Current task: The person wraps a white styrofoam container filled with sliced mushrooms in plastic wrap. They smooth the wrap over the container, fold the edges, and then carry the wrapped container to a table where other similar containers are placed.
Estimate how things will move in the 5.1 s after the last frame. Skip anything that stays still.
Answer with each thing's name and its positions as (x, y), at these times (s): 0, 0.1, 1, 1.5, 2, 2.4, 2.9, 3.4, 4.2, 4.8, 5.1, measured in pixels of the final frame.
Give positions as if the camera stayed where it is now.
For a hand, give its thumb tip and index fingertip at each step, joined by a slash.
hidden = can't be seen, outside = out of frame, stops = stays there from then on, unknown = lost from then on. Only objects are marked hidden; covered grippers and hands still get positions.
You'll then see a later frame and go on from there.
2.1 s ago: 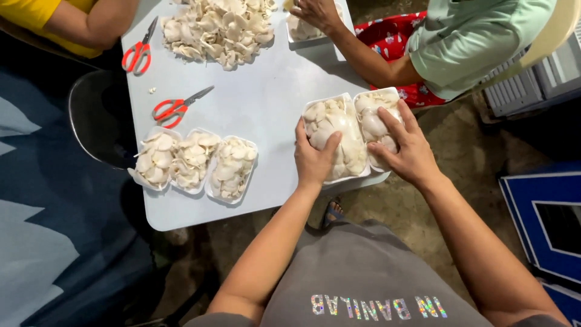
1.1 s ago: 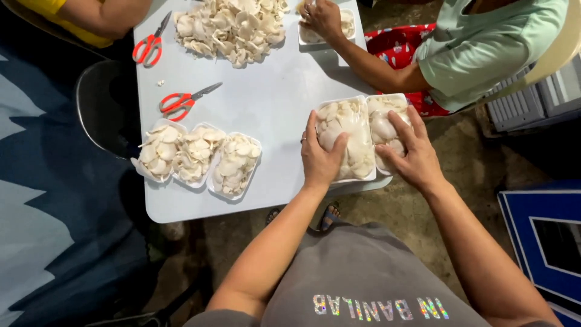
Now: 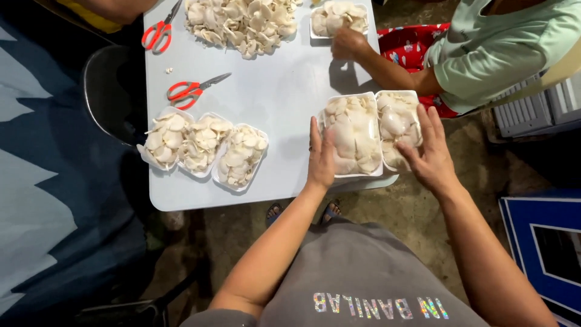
unwrapped white tray of mushrooms: (241, 157) (241, 157) (241, 157) (241, 157) (241, 157) (241, 157) (244, 157) (246, 154) (239, 156) (247, 170) (241, 174)
left hand: (330, 131)/(313, 115) (319, 131)/(311, 122) (318, 135)/(320, 133) (315, 147)/(325, 154) (312, 158)/(323, 163) (302, 175)/(314, 179) (221, 179)/(220, 180) (231, 177)/(225, 171) (238, 184)/(240, 175) (248, 193)/(250, 185) (224, 179)/(258, 195)
right hand: (396, 143)/(421, 104) (406, 136)/(424, 103) (410, 140)/(424, 123) (405, 143)/(420, 124) (436, 134)/(422, 131) (446, 145)/(434, 146) (363, 207)/(369, 204) (275, 196)/(279, 183) (262, 183)/(271, 166) (271, 195)/(277, 177) (275, 199)/(280, 180)

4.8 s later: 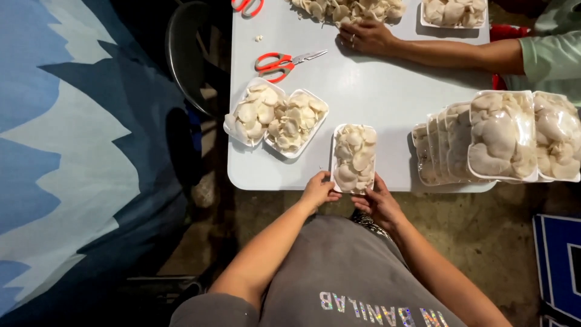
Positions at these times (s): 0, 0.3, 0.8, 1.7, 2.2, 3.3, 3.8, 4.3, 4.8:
unwrapped white tray of mushrooms: (353, 159) (352, 162) (364, 162) (365, 147) (370, 133) outside outside outside outside
left hand: (334, 183)/(332, 174) (324, 165)/(348, 186) (326, 134)/(341, 139) (351, 162)/(347, 146) (342, 155)/(345, 131) outside outside outside outside
right hand: (366, 188)/(371, 169) (368, 193)/(372, 173) (379, 196)/(383, 175) (382, 183)/(386, 162) (394, 176)/(396, 145) outside outside outside outside

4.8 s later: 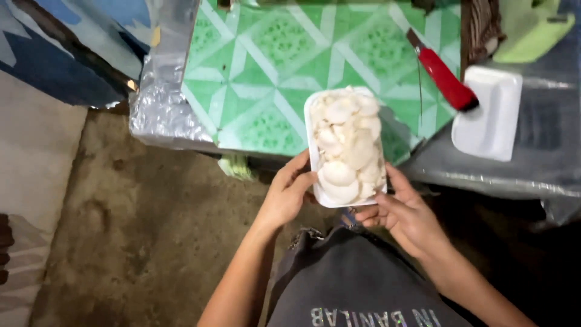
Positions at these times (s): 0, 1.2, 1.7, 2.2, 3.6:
unwrapped white tray of mushrooms: (346, 146) (313, 97) stops
left hand: (316, 172)/(319, 145) (313, 67)/(303, 31) (321, 80)/(315, 52) (255, 55)/(292, 35) (226, 9)/(268, 11)
right hand: (381, 197)/(380, 164) (340, 64)/(349, 36) (335, 71)/(331, 50) (371, 70)/(353, 48) (412, 27)/(378, 31)

